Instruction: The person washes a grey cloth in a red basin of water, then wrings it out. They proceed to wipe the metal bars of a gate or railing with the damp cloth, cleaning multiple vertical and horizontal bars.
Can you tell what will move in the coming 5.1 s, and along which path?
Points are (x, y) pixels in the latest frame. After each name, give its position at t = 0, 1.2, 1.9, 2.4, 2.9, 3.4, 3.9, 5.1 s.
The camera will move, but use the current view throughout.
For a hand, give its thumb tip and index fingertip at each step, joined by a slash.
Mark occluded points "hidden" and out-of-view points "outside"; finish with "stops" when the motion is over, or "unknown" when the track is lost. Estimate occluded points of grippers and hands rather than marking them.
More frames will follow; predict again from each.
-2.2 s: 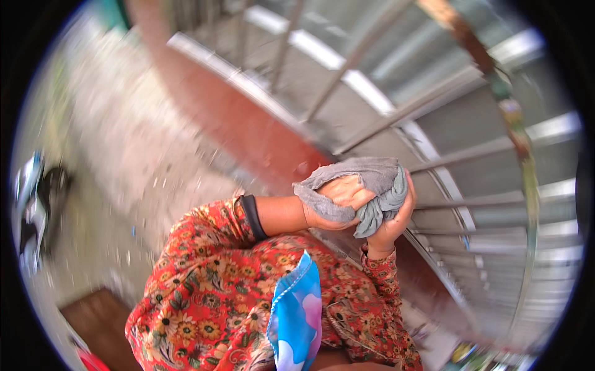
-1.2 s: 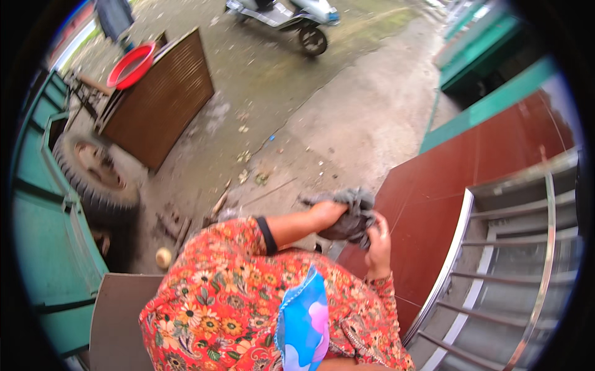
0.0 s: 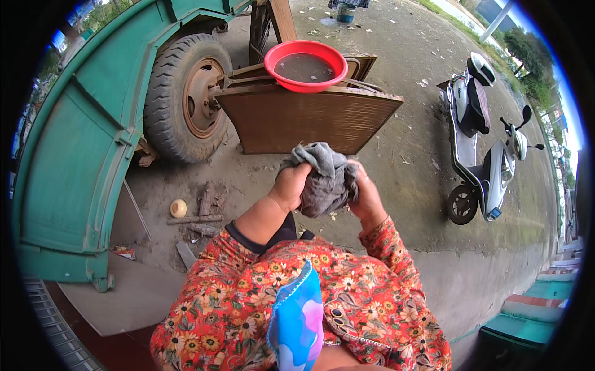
light blue-grey cloth: (320, 159) (302, 83) (303, 87) (307, 82) (307, 84) (292, 82) (298, 84) (303, 83)
left hand: (312, 157)/(319, 155) (293, 71)/(300, 89) (295, 72)/(301, 89) (300, 79)/(299, 89) (298, 78)/(306, 84) (291, 76)/(301, 83) (292, 82)/(300, 91) (294, 83)/(296, 90)
right hand: (353, 166)/(343, 159) (302, 79)/(309, 77) (301, 76)/(306, 80) (320, 79)/(330, 73) (309, 69)/(316, 72) (285, 71)/(290, 73) (292, 74)/(292, 78) (317, 76)/(326, 73)

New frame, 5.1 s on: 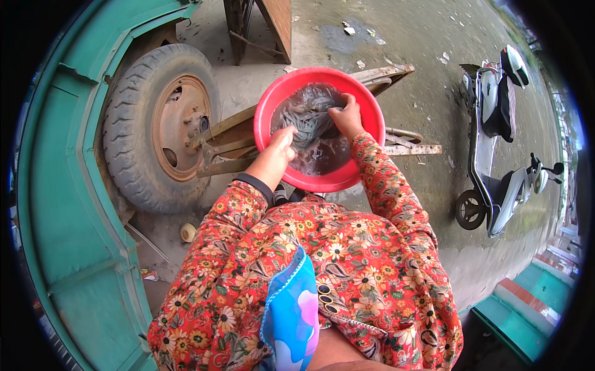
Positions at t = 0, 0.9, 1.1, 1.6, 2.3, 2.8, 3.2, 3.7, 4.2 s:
light blue-grey cloth: (308, 119) (310, 130) (297, 124) (318, 112) (333, 83) (301, 109) (315, 110) (312, 124) (318, 145)
left hand: (295, 123)/(298, 126) (294, 117)/(288, 120) (295, 124)/(279, 122) (316, 136)/(297, 96) (320, 121)/(320, 116) (302, 99)/(310, 94) (329, 128)/(331, 119) (316, 118)/(324, 119) (327, 134)/(333, 141)
right hand: (327, 109)/(339, 98) (334, 119)/(344, 109) (318, 149)/(319, 122) (324, 121)/(314, 105) (348, 83)/(343, 69) (318, 145)/(322, 118) (343, 104)/(315, 107) (324, 111)/(333, 92) (319, 114)/(317, 112)

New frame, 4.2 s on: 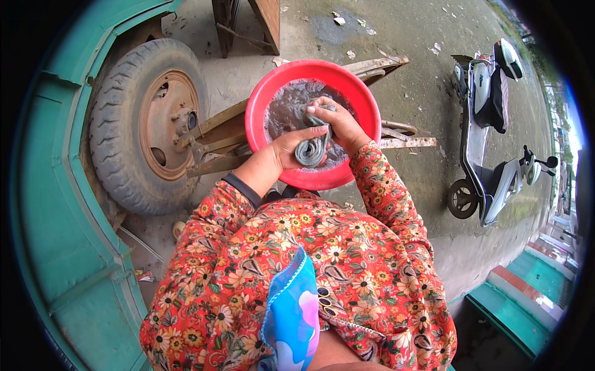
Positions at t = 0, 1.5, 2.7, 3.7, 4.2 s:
light blue-grey cloth: (312, 141) (317, 131) (323, 128) (312, 96) (329, 141)
left hand: (321, 129)/(328, 136) (330, 143)/(334, 140) (334, 140)/(336, 143) (291, 94)/(321, 115) (318, 140)/(343, 144)
right hand: (313, 108)/(310, 107) (305, 115)/(307, 111) (319, 110)/(315, 103) (320, 140)/(307, 128) (328, 100)/(304, 84)

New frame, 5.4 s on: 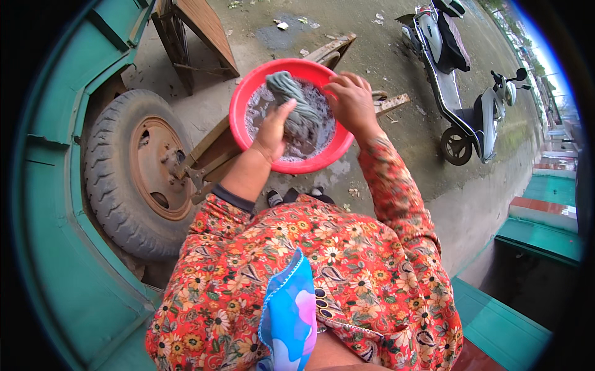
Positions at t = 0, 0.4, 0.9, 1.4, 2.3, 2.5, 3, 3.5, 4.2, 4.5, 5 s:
light blue-grey cloth: (290, 96) (371, 130) (426, 211) (461, 242) (421, 340) (405, 351) outside outside outside outside outside
darker purplish-grey cloth: hidden (364, 165) (443, 221) (462, 253) (421, 326) (407, 337) outside outside outside outside outside
left hand: (290, 101)/(299, 98) (367, 141)/(369, 128) (439, 201)/(445, 209) (470, 243)/(463, 255) (425, 340)/(419, 343) (407, 354)/(408, 357) outside outside outside outside outside
right hand: (328, 97)/(330, 87) (379, 152)/(374, 141) (459, 227)/(455, 217) (451, 265)/(450, 263) (408, 348)/(410, 341) (399, 348)/(402, 342) outside outside outside outside outside

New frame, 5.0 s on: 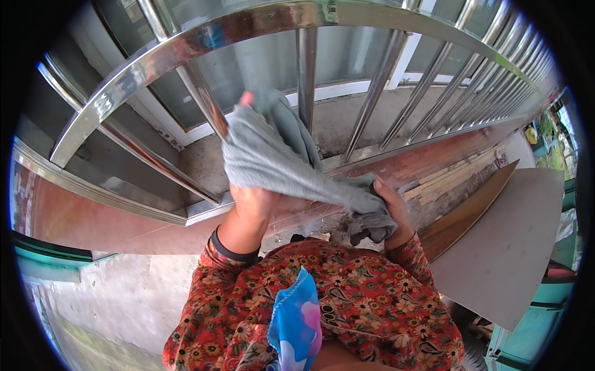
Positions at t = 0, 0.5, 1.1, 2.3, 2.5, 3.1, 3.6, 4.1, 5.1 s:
light blue-grey cloth: (274, 153) (267, 144) (314, 128) (309, 169) (308, 170) (314, 147) (316, 131) (313, 171) (273, 168)
darker purplish-grey cloth: (364, 227) (384, 223) (380, 63) (339, 155) (336, 154) (341, 156) (349, 82) (338, 146) (369, 132)
left hand: (245, 143)/(247, 102) (236, 127)/(235, 89) (306, 90)/(299, 78) (307, 153)/(302, 144) (307, 158)/(301, 151) (308, 122)/(298, 104) (314, 101)/(306, 89) (308, 147)/(306, 142) (247, 137)/(255, 122)
right hand: (372, 186)/(354, 181) (394, 182)/(383, 188) (386, 52)/(393, 48) (333, 151)/(346, 139) (337, 165)/(351, 146) (334, 155)/(346, 138) (356, 68)/(376, 59) (336, 143)/(349, 137) (394, 120)/(384, 106)

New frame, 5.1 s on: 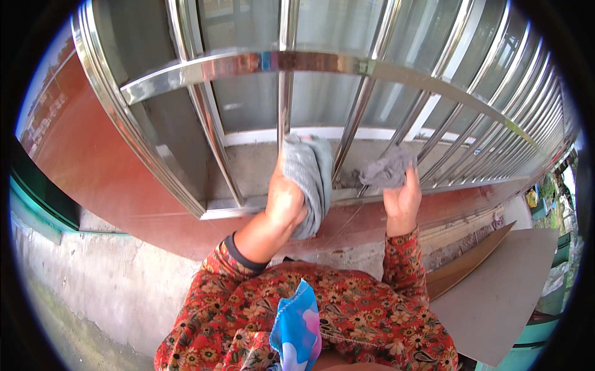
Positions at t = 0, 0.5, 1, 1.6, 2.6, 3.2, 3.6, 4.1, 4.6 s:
light blue-grey cloth: (309, 178) (298, 123) (293, 191) (289, 201) (288, 203) (289, 205) (288, 201) (277, 205) (286, 122)
darker purplish-grey cloth: (386, 170) (341, 120) (321, 187) (319, 198) (313, 203) (367, 159) (328, 169) (315, 190) (317, 190)
left hand: (295, 148)/(303, 138) (301, 90)/(290, 76) (297, 177)/(286, 167) (287, 205)/(277, 181) (280, 206)/(281, 189) (274, 207)/(275, 196) (269, 205)/(269, 188) (259, 200)/(257, 186) (287, 100)/(272, 86)
right hand: (408, 163)/(402, 151) (353, 84)/(362, 76) (321, 182)/(330, 176) (325, 209)/(335, 191) (305, 221)/(321, 198) (358, 168)/(379, 150) (322, 171)/(337, 156) (313, 192)/(327, 174) (313, 193)/(327, 173)

